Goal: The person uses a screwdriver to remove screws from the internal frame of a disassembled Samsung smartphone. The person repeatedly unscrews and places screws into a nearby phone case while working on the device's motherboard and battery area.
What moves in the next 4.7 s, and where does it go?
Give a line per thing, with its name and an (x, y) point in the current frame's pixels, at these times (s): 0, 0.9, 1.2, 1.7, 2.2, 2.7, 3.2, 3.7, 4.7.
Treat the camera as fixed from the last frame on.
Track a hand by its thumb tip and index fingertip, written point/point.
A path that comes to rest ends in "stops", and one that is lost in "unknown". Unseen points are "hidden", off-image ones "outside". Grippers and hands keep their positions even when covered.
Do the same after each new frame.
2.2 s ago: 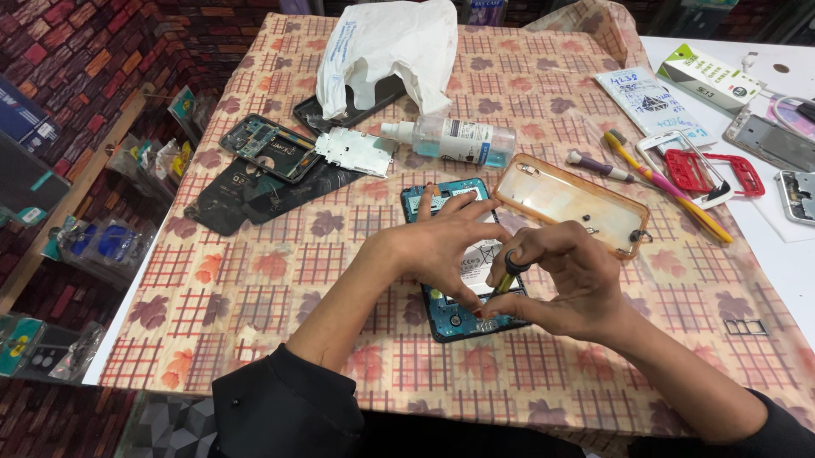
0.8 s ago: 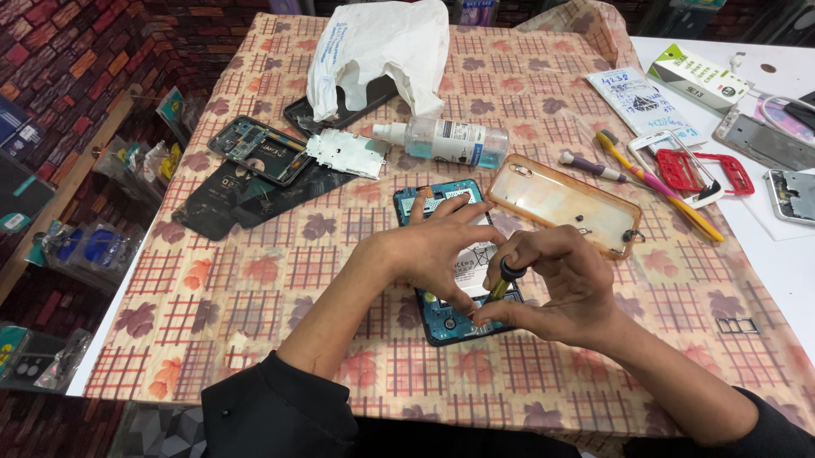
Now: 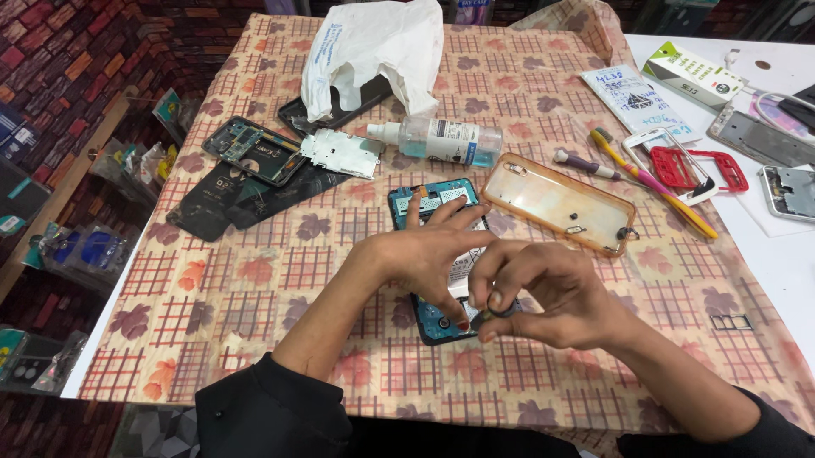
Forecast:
black and green precision screwdriver: (485, 316) (482, 304) (484, 302) (484, 299) (560, 202) (586, 169) (580, 175) (567, 159) (541, 156)
opened Samsung phone with blue board and white battery: (450, 263) (452, 262) (450, 261) (451, 257) (452, 259) (450, 259) (450, 262) (453, 260) (463, 287)
left hand: (450, 335)/(498, 245) (453, 335)/(504, 252) (456, 348)/(503, 267) (461, 344)/(472, 304) (464, 340)/(458, 325) (480, 308)/(469, 299) (513, 192)/(510, 185) (470, 204)/(469, 184) (478, 233)/(479, 192)
right hand: (492, 332)/(499, 305) (498, 325)/(508, 287) (498, 324)/(513, 284) (499, 305)/(503, 270) (567, 202)/(613, 153) (598, 155)/(650, 116) (578, 162)/(614, 124) (562, 176)/(589, 108) (530, 176)/(568, 111)

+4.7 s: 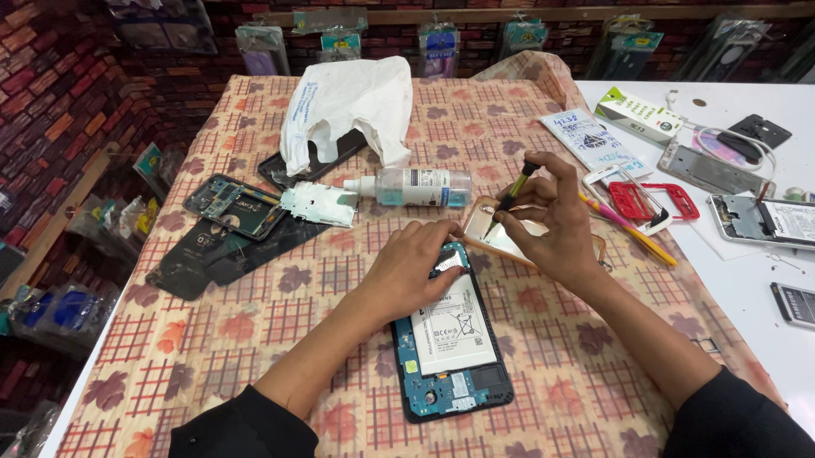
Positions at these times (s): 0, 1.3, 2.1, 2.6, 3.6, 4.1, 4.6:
black and green precision screwdriver: (508, 198) (496, 217) (494, 222) stops
opened Samsung phone with blue board and white battery: (446, 326) (453, 342) (461, 355) stops
left hand: (457, 272)/(454, 233) (432, 255)/(444, 246) (446, 268)/(451, 254) (450, 270)/(450, 260) (448, 270)/(459, 264) (446, 272)/(459, 268) (447, 271)/(454, 269)
right hand: (500, 217)/(528, 159) (488, 238)/(528, 177) (489, 241)/(521, 179) stops

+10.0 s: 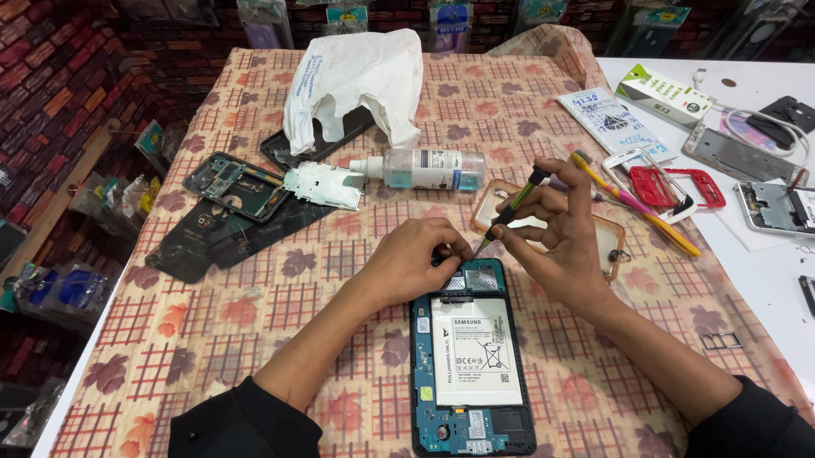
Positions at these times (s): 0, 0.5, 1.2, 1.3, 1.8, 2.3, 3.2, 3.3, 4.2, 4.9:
black and green precision screwdriver: (507, 214) (507, 216) (508, 214) (509, 214) (510, 214) (513, 213) (495, 230) (503, 227) (494, 226) (486, 239)
left hand: (455, 261)/(466, 259) (447, 271)/(462, 266) (445, 268)/(460, 266) (445, 270)/(462, 267) (445, 269)/(460, 263) (447, 271)/(463, 264) (446, 271)/(463, 264) (447, 272)/(463, 264) (413, 435)/(447, 257) (448, 451)/(450, 375)
right hand: (502, 233)/(538, 167) (500, 234)/(537, 167) (501, 233)/(539, 165) (502, 233)/(538, 165) (503, 232)/(542, 163) (505, 232)/(543, 163) (497, 246)/(515, 202) (496, 242)/(524, 192) (487, 251)/(512, 199) (475, 256)/(503, 204)

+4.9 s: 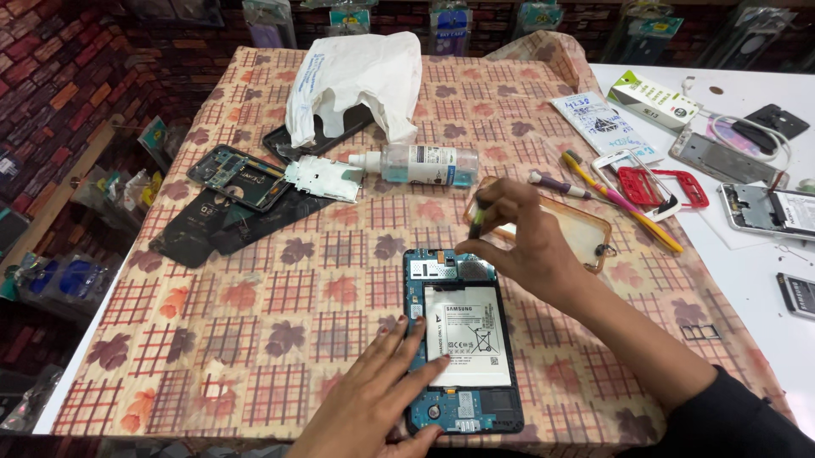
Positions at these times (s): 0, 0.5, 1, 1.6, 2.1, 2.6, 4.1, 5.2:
black and green precision screwdriver: (478, 225) (499, 204) (530, 179) (530, 180) (534, 180) (543, 176) (552, 167) (437, 290)
left hand: (438, 426)/(442, 356) (442, 442)/(437, 411) (442, 444)/(435, 411) (436, 441)/(439, 418) (439, 445)/(439, 418) (441, 447)/(437, 417) (438, 445)/(441, 417) (439, 446)/(419, 429)
right hand: (467, 243)/(494, 192) (493, 217)/(533, 163) (519, 190)/(566, 145) (522, 188)/(571, 144) (526, 188)/(575, 145) (535, 185)/(583, 140) (545, 179)/(593, 135) (438, 315)/(463, 239)

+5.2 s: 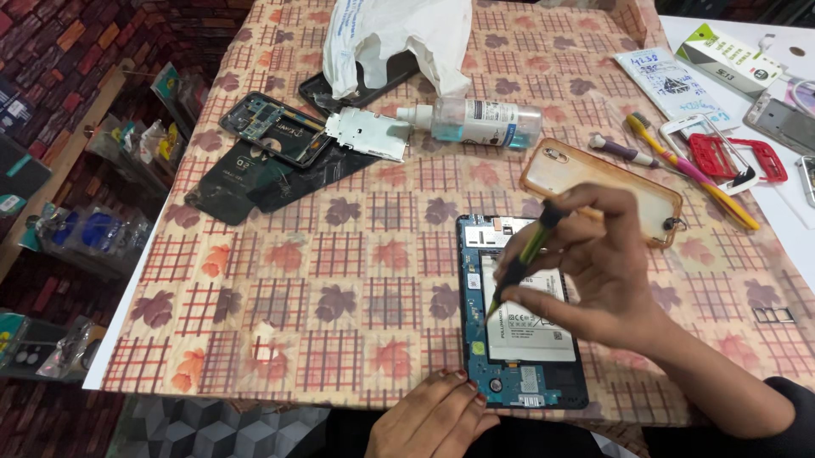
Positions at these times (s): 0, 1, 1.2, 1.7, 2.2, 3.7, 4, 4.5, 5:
black and green precision screwdriver: (520, 265) (496, 348) (492, 340) (498, 327) (529, 247) (540, 172) stops
left hand: (497, 422)/(476, 404) (481, 420)/(465, 402) stops
right hand: (515, 291)/(559, 209) (508, 382)/(505, 303) (504, 372)/(504, 295) (502, 359)/(514, 280) (526, 267)/(565, 190) (528, 187)/(594, 134) (530, 186)/(595, 134) (529, 186)/(593, 135) (525, 189)/(587, 136)

